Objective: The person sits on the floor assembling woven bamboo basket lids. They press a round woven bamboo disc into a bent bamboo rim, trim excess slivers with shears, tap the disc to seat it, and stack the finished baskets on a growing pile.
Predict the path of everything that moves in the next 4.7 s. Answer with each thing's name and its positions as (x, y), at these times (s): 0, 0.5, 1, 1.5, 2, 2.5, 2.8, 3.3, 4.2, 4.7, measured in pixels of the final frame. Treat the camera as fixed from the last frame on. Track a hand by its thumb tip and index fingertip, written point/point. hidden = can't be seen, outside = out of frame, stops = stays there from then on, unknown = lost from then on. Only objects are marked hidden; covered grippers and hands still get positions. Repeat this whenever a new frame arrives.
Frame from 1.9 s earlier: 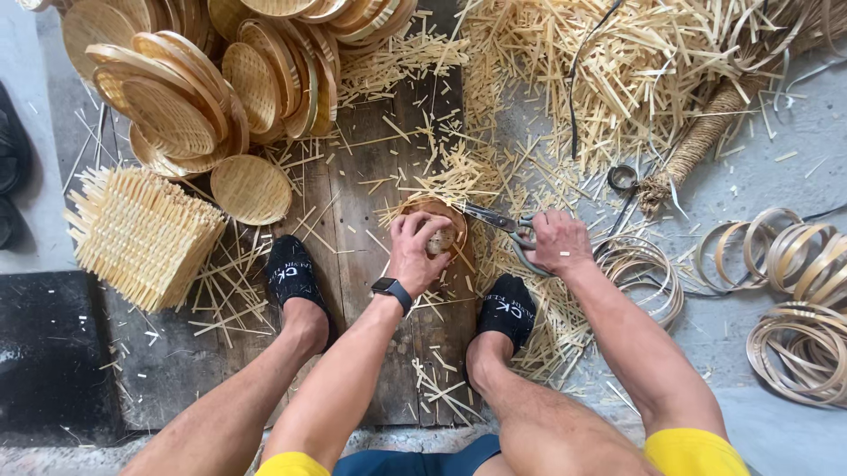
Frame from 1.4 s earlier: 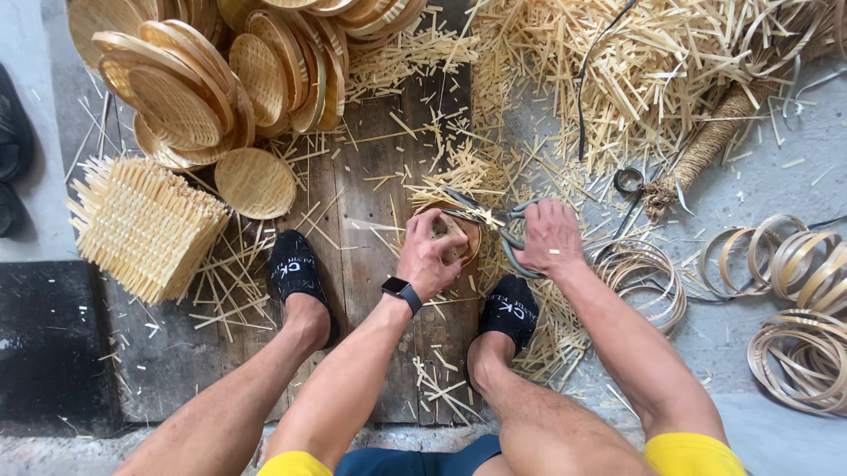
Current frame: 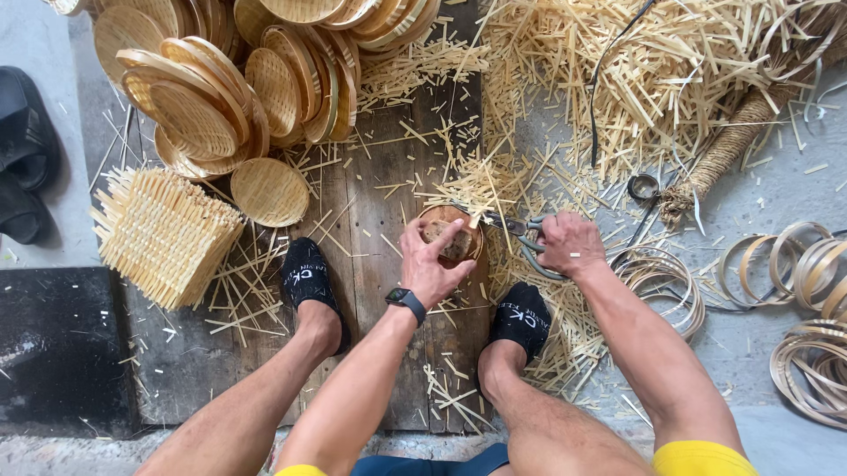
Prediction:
large metal shears: (517, 229) (521, 226) (560, 210) (571, 217) stops
round wooden mold with block handle: (447, 238) (453, 243) (450, 245) (465, 262) (449, 259) (474, 267) (473, 260) (490, 256) (454, 238) (447, 228)
round woven bamboo basket lid: (447, 234) (453, 240) (450, 244) (465, 261) (449, 262) (463, 253) (467, 246) (417, 234) hidden hidden
woven bamboo mat: (164, 230) (164, 230) (164, 230) (164, 230) (164, 230) (164, 230) (164, 230) (164, 230) (164, 230) (159, 207)
left hand: (458, 264)/(459, 223) (453, 274)/(473, 244) (434, 222)/(422, 206) (452, 223)/(450, 219) (423, 269)/(430, 270) (441, 252)/(438, 243) (464, 237)/(463, 229) (415, 181)/(411, 209) (374, 219)/(361, 196) (196, 234)/(189, 223)
right hand: (536, 238)/(549, 230) (534, 243)/(557, 226) (555, 239)/(594, 218) (489, 238)/(490, 241) (476, 260)/(481, 265) (469, 266)/(482, 254) (457, 266)/(458, 263) (503, 258)/(486, 256) (473, 242)/(472, 232) (474, 243)/(468, 229)

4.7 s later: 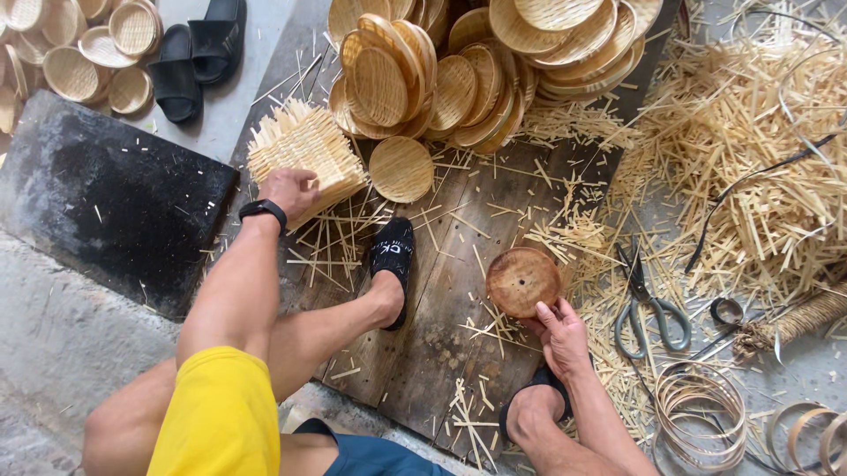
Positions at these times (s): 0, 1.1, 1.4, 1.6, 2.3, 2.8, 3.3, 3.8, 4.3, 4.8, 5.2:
woven bamboo mat: (304, 156) (517, 293) (509, 303) (494, 298) (535, 323) (535, 323) (535, 323) (535, 323) (535, 323) (530, 298) (527, 301)
bent bamboo rim: hidden hidden hidden (689, 438) (680, 417) (580, 404) (583, 260) (548, 322) (532, 289) (519, 291) (519, 287)
left hand: (314, 190)/(312, 178) (483, 282)/(478, 270) (470, 291)/(465, 276) (459, 288)/(441, 257) (666, 332)/(669, 340) (567, 253)/(543, 320) (510, 195)/(538, 214) (554, 247)/(530, 262) (505, 259)/(503, 253) (489, 272)/(486, 262) (490, 267)/(487, 259)
right hand: (544, 307)/(542, 292) (544, 314)/(550, 309) (573, 336)/(577, 332) (706, 423)/(711, 432) (709, 363)/(724, 355) (575, 334)/(587, 334) (687, 280)/(646, 285) (612, 275)/(616, 326) (576, 294)/(580, 290) (556, 299)/(564, 293) (557, 295)/(561, 287)

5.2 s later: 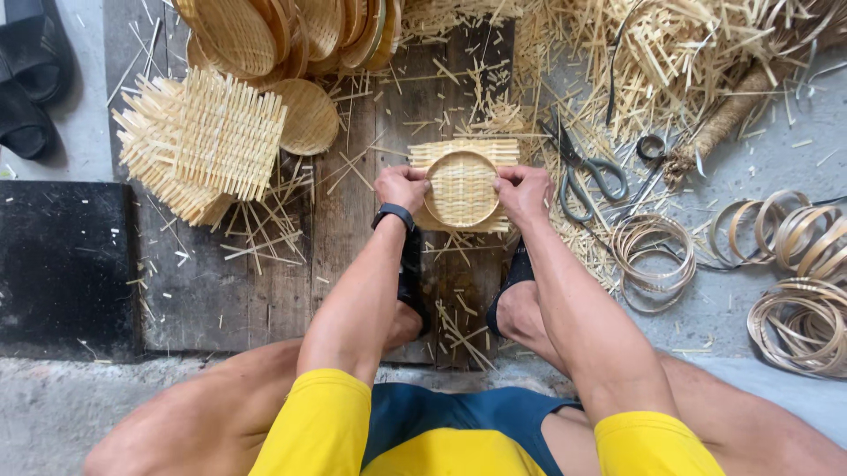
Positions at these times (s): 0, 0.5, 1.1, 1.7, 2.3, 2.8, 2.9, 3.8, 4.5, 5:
large metal shears: (578, 167) (578, 167) (578, 167) (578, 167) (578, 167) (578, 167) (578, 167) (553, 204) (536, 187) (540, 190)
round wooden mold with block handle: hidden hidden hidden hidden hidden (464, 182) (460, 200) (465, 189) stops
woven bamboo mat: (462, 186) (464, 178) (484, 185) (491, 190) (480, 193) (494, 188) (491, 203) (489, 159) stops
left hand: (428, 181)/(423, 173) (436, 170)/(426, 168) (455, 165)/(458, 153) (471, 161)/(474, 151) (473, 155)/(471, 156) (465, 222)/(469, 213) (463, 244)/(461, 233) (475, 211)/(457, 165) (482, 214)/(467, 170) (474, 215)/(473, 171)
right hand: (497, 182)/(499, 173) (497, 174)/(501, 166) (467, 206)/(469, 228) (463, 218)/(463, 239) (488, 171)/(493, 182) (618, 187)/(629, 178) (596, 211)/(604, 202) (546, 231)/(571, 218) (549, 208)/(561, 196) (552, 202)/(568, 199)

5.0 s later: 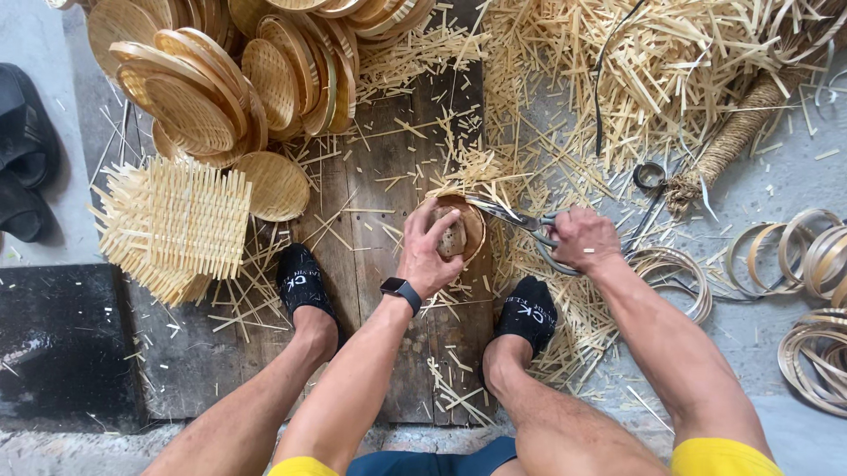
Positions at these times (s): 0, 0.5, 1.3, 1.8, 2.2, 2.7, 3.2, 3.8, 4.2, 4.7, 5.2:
large metal shears: (529, 226) (527, 223) (518, 225) (513, 223) (508, 221) (514, 225) (561, 201) stops
round wooden mold with block handle: (451, 233) (449, 228) (446, 234) (451, 234) (452, 235) (455, 243) (458, 247) (466, 263) (458, 248) (450, 221) (450, 223)
woven bamboo mat: (451, 229) (448, 227) (445, 231) (448, 230) (451, 233) (453, 240) (458, 245) (464, 263) (457, 253) (448, 227) (448, 229)
bent bamboo rim: (451, 230) (448, 228) (445, 233) (448, 231) (451, 234) (453, 240) (458, 245) (464, 263) (457, 253) (448, 227) (448, 229)
left hand: (460, 258)/(455, 214) (458, 249)/(436, 205) (465, 253)/(433, 210) (469, 255)/(435, 210) (460, 261)/(458, 219) (445, 267)/(470, 236) (451, 212)/(447, 207) (462, 219)/(459, 215) (438, 224)/(445, 224) (424, 235)/(434, 230) (438, 245)/(440, 240)
right hand: (548, 231)/(565, 227) (541, 234)/(561, 224) (540, 235)/(555, 226) (533, 242)/(553, 221) (533, 240)/(554, 222) (540, 239)/(553, 228) (512, 235)/(529, 213) (487, 233)/(491, 229) (490, 232)/(491, 235) (484, 240)/(483, 241) (471, 241)/(478, 245)

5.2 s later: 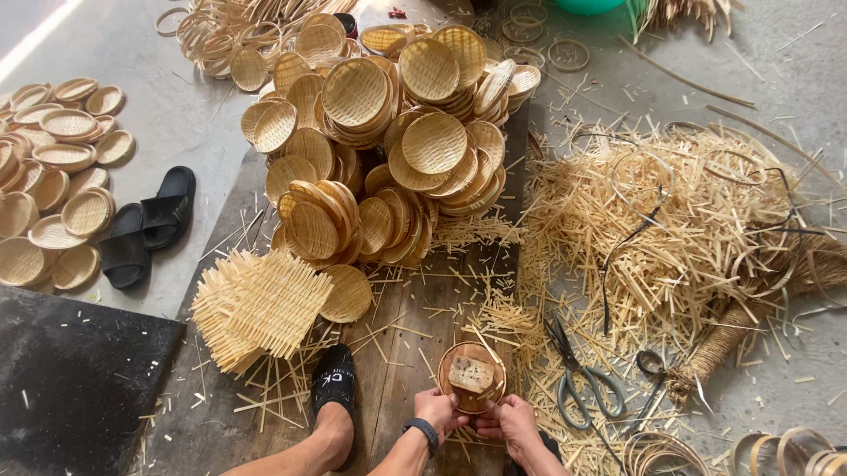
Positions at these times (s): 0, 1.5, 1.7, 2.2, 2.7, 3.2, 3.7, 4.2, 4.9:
round wooden mold with block handle: (471, 376) (507, 384) (479, 375) (476, 371) (473, 369) hidden hidden hidden hidden
woven bamboo mat: (471, 378) (430, 90) stops
bent bamboo rim: (471, 378) (430, 90) stops
woven bamboo mat: (279, 304) (279, 304) (279, 304) (276, 296) (325, 270) (474, 379) (476, 389) stops
left hand: (455, 395)/(456, 391) (461, 306)/(459, 321) (464, 357)/(466, 361) (305, 316)/(288, 288) (335, 316)/(347, 286) (436, 378)/(421, 358) (429, 388)/(424, 380) (419, 371)/(391, 347) (533, 329)/(534, 394)
right hand: (486, 399)/(491, 405) (530, 387)/(507, 381) (520, 374)/(493, 370) (501, 390)/(497, 393) (538, 378)/(518, 378) (500, 392)/(505, 385) (507, 407)/(514, 396) outside/(706, 474) (550, 399)/(557, 397)

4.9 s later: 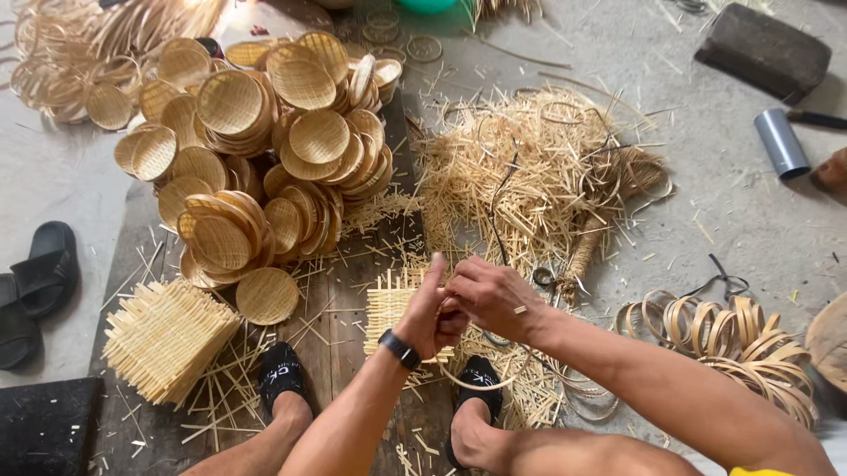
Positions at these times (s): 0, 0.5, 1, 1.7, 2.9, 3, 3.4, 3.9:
woven bamboo mat: (401, 321) (401, 321) (401, 321) (401, 321) (404, 322) (403, 318) (402, 317) (415, 309)
bent bamboo rim: (482, 342) (397, 270) (402, 316) (411, 335) (408, 337) (408, 336) (408, 336) (417, 333)
left hand: (432, 256)/(445, 304) (342, 254)/(373, 260) (378, 268)/(366, 291) (376, 327)/(378, 317) (376, 335)/(372, 331) (377, 332)/(374, 330) (380, 328)/(372, 324) (405, 298)/(409, 298)
right hand: (454, 300)/(458, 296) (418, 262)/(417, 262) (420, 268)/(444, 289) (438, 325)/(442, 319) (433, 325)/(436, 320) (432, 323)/(434, 318) (435, 310)/(439, 313) (414, 362)/(416, 381)

